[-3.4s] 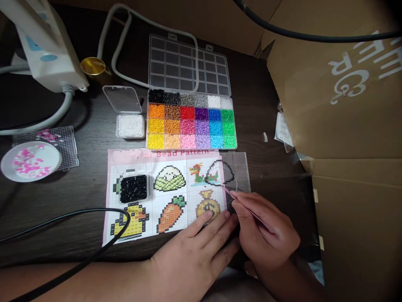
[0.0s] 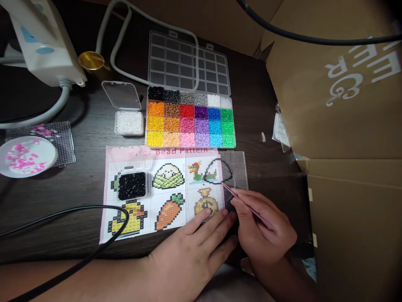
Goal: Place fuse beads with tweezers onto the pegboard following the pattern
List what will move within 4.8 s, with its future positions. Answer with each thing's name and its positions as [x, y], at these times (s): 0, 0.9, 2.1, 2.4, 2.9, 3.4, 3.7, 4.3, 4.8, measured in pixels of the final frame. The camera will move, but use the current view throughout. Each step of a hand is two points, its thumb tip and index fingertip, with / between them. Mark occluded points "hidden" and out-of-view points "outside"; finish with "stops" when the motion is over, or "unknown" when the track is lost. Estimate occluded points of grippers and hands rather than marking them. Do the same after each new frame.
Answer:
right hand: [236, 203]/[237, 196] [235, 203]/[236, 196] [233, 202]/[230, 196] stops

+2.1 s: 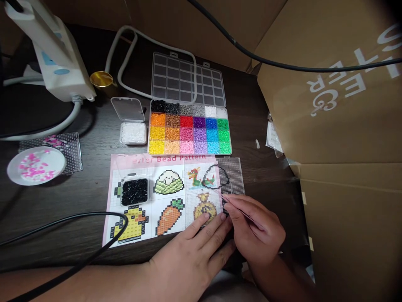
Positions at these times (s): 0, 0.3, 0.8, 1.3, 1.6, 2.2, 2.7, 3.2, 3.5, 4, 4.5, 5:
pink tweezers: [244, 214] [244, 214] [243, 214] [244, 213] [244, 213] [245, 213] [245, 214] [248, 214] [259, 201] [323, 144] [237, 170] [227, 175]
right hand: [231, 206]/[227, 200] [231, 205]/[226, 200] [231, 205]/[225, 201] [230, 206]/[228, 200] [231, 205]/[227, 200] [231, 206]/[229, 200] [230, 206]/[228, 201] [233, 209]/[233, 203] [255, 198]/[252, 194] [351, 132]/[303, 142] [229, 176]/[220, 176] [217, 180]/[211, 186]

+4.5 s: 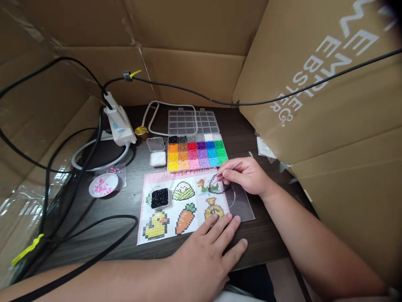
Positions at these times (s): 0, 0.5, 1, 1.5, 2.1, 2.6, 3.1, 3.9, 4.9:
pink tweezers: [229, 169] [223, 174] [222, 176] [222, 176] [228, 138] [180, 123] [174, 141] [204, 153] [240, 143]
left hand: [237, 277]/[247, 241] [236, 272]/[247, 243] [235, 277]/[247, 244] [237, 272]/[248, 244] [234, 249]/[247, 239] [235, 250]/[248, 238] [237, 258]/[247, 242] [238, 269]/[246, 243] [235, 257]/[239, 218]
right hand: [222, 172]/[219, 176] [217, 179]/[214, 184] [216, 182]/[213, 185] [216, 180]/[213, 184] [227, 132]/[224, 141] [173, 120]/[173, 130] [165, 138]/[167, 150] [202, 149]/[203, 159] [243, 134]/[239, 139]

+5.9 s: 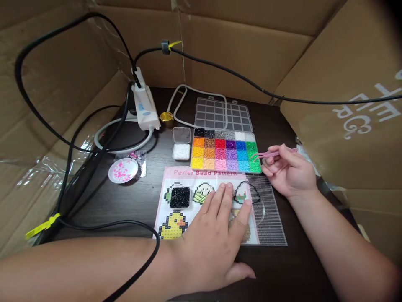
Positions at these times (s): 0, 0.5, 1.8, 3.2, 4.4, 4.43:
pink tweezers: [271, 154] [271, 154] [272, 151] [271, 151] [236, 145] [235, 145]
left hand: [259, 277]/[250, 202] [259, 274]/[248, 201] [259, 270]/[234, 199] unknown
right hand: [279, 145]/[271, 150] [278, 144]/[271, 150] [276, 145]/[270, 148] [276, 144]/[270, 147] [227, 144]/[223, 145] [227, 144]/[224, 145]

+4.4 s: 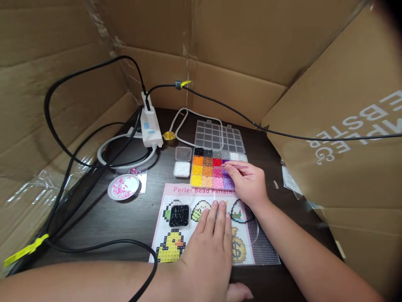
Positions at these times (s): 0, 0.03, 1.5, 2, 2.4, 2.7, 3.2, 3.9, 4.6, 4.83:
pink tweezers: [234, 166] [233, 166] [233, 170] [234, 171] [234, 171] [233, 171] [233, 171] [233, 171] [261, 166] [285, 193]
right hand: [226, 164]/[222, 165] [226, 164]/[223, 165] [226, 170]/[224, 172] [226, 171]/[223, 173] [227, 170]/[223, 173] [227, 170]/[223, 173] [226, 171]/[223, 174] [226, 171]/[223, 175] [258, 162]/[253, 165] [285, 190]/[282, 190]

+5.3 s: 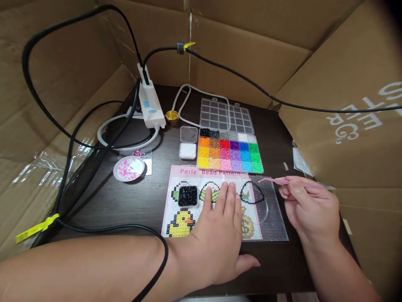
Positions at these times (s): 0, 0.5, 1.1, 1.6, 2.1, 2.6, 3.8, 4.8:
pink tweezers: [289, 182] [280, 182] [279, 181] [278, 181] [278, 181] [279, 182] [243, 145] [240, 152]
right hand: [287, 179]/[285, 179] [278, 179]/[273, 180] [274, 178]/[269, 179] [271, 178]/[266, 178] [271, 179]/[269, 178] [277, 179]/[273, 178] [237, 145]/[234, 148] [233, 151]/[230, 154]

